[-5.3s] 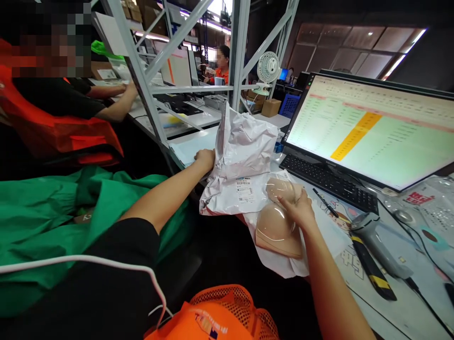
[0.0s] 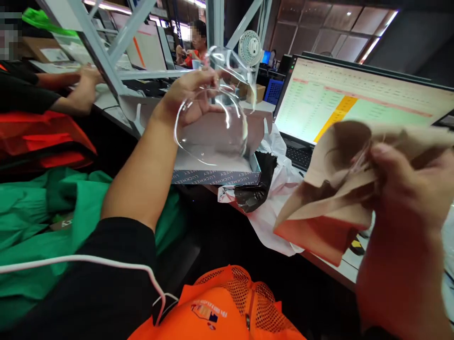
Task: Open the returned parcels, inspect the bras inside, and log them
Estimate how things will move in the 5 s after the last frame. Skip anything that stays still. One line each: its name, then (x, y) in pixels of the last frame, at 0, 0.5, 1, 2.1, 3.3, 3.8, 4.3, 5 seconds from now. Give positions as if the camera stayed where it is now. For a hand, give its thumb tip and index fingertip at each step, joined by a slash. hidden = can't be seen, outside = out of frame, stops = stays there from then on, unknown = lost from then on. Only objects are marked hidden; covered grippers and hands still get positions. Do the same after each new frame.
light blue LUCKMEEY box: (206, 151) (206, 151) (206, 151) (206, 151) (206, 160) (193, 167) (200, 168) (204, 172)
beige bra: (348, 189) (255, 170) (198, 158) (202, 163) hidden hidden hidden hidden
clear plastic bra mold: (216, 109) (184, 43) (183, 88) (184, 102) hidden hidden hidden hidden
left hand: (219, 73)/(218, 85) (179, 42)/(188, 51) (152, 54)/(173, 74) (161, 80)/(176, 87) (199, 173)/(199, 163) (168, 203)/(174, 193) (162, 173)/(153, 162) (163, 181)/(151, 182)

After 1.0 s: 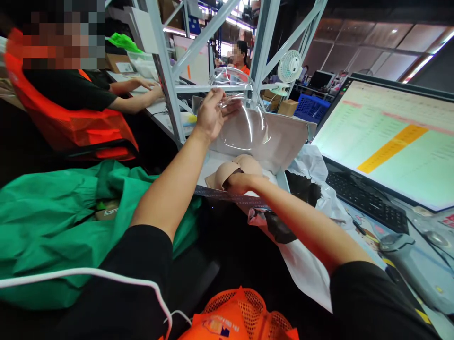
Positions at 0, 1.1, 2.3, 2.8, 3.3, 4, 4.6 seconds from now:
light blue LUCKMEEY box: (252, 162) (252, 162) (242, 176) (232, 185) (236, 185) (239, 189) (238, 192)
clear plastic bra mold: (238, 109) (236, 121) hidden hidden hidden hidden hidden
left hand: (220, 78)/(232, 95) (225, 102)/(233, 107) (233, 188)/(233, 177) (202, 216)/(206, 204) (201, 185)/(191, 171) (200, 193)/(187, 190) (196, 215)/(182, 182)
right hand: (221, 180)/(224, 178) (254, 148)/(246, 147) (252, 178)/(251, 177) (270, 215)/(267, 188) (265, 211)/(281, 184) (277, 204)/(292, 194) (278, 225)/(290, 195)

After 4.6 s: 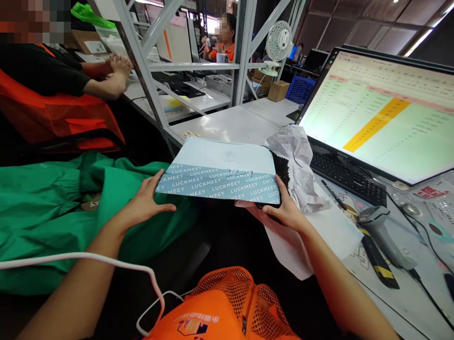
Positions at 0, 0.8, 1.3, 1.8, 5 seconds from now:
white plastic mailer bag: (291, 170) (291, 170) (291, 170) (291, 170) (227, 168)
light blue LUCKMEEY box: (221, 174) (230, 123) (235, 123) (236, 128) (339, 187)
left hand: (181, 198)/(165, 167) (176, 103)/(171, 117) (187, 98)/(177, 88) (179, 106)/(183, 99) (221, 163)/(216, 147)
right hand: (261, 203)/(275, 175) (290, 104)/(283, 117) (283, 110)/(280, 115) (282, 120)/(279, 118) (406, 204)/(412, 217)

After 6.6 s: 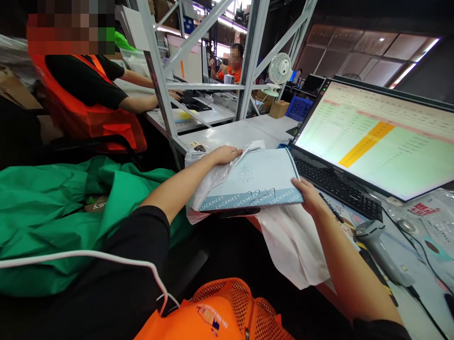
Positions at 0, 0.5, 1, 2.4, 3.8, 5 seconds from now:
white plastic mailer bag: (211, 178) (227, 153) (232, 138) (234, 171) (255, 165) (244, 170)
light blue LUCKMEEY box: (255, 179) (299, 134) (319, 122) (285, 153) (259, 147) (251, 149)
left hand: (242, 152)/(237, 156) (269, 97)/(260, 117) (260, 80)/(257, 99) (303, 122)/(297, 103) (290, 106)/(288, 91) (227, 113)/(224, 86)
right hand: (291, 179)/(289, 181) (342, 135)/(335, 123) (382, 120)/(378, 92) (305, 157)/(300, 146) (278, 140)/(275, 146) (267, 114)/(274, 91)

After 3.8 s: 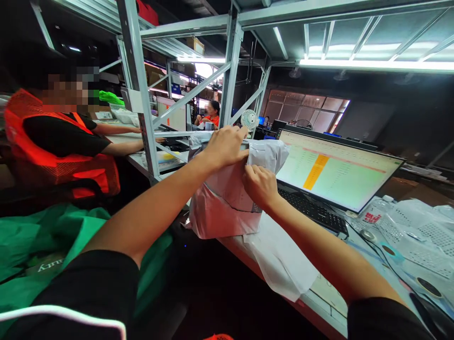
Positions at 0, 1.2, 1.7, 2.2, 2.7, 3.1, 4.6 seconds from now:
white plastic mailer bag: (231, 194) (221, 199) (215, 202) (214, 205) (227, 192) (228, 190) (216, 208)
light blue LUCKMEEY box: (233, 179) (225, 181) (222, 184) (230, 183) (228, 176) (230, 180) (232, 191)
left hand: (250, 150)/(247, 140) (205, 157)/(203, 139) (215, 166)/(213, 167) (219, 168)/(219, 168) (206, 137)/(210, 140) (210, 145)/(214, 150) (226, 206)/(214, 196)
right hand: (246, 173)/(245, 178) (233, 157)/(238, 142) (230, 160)/(233, 144) (238, 164)/(239, 146) (235, 161)/(240, 140) (233, 157)/(243, 144) (225, 211)/(222, 224)

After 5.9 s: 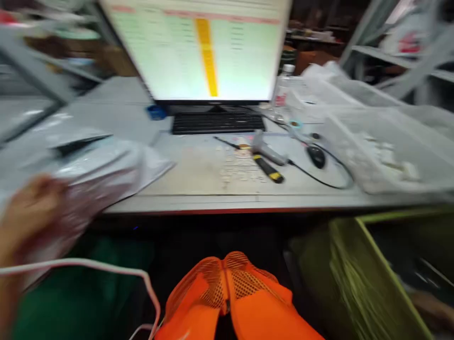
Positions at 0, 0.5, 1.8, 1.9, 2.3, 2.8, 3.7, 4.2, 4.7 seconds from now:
white plastic mailer bag: hidden (89, 210) (149, 204) (149, 204) (149, 201) (145, 200) (156, 206) (144, 204) (155, 196)

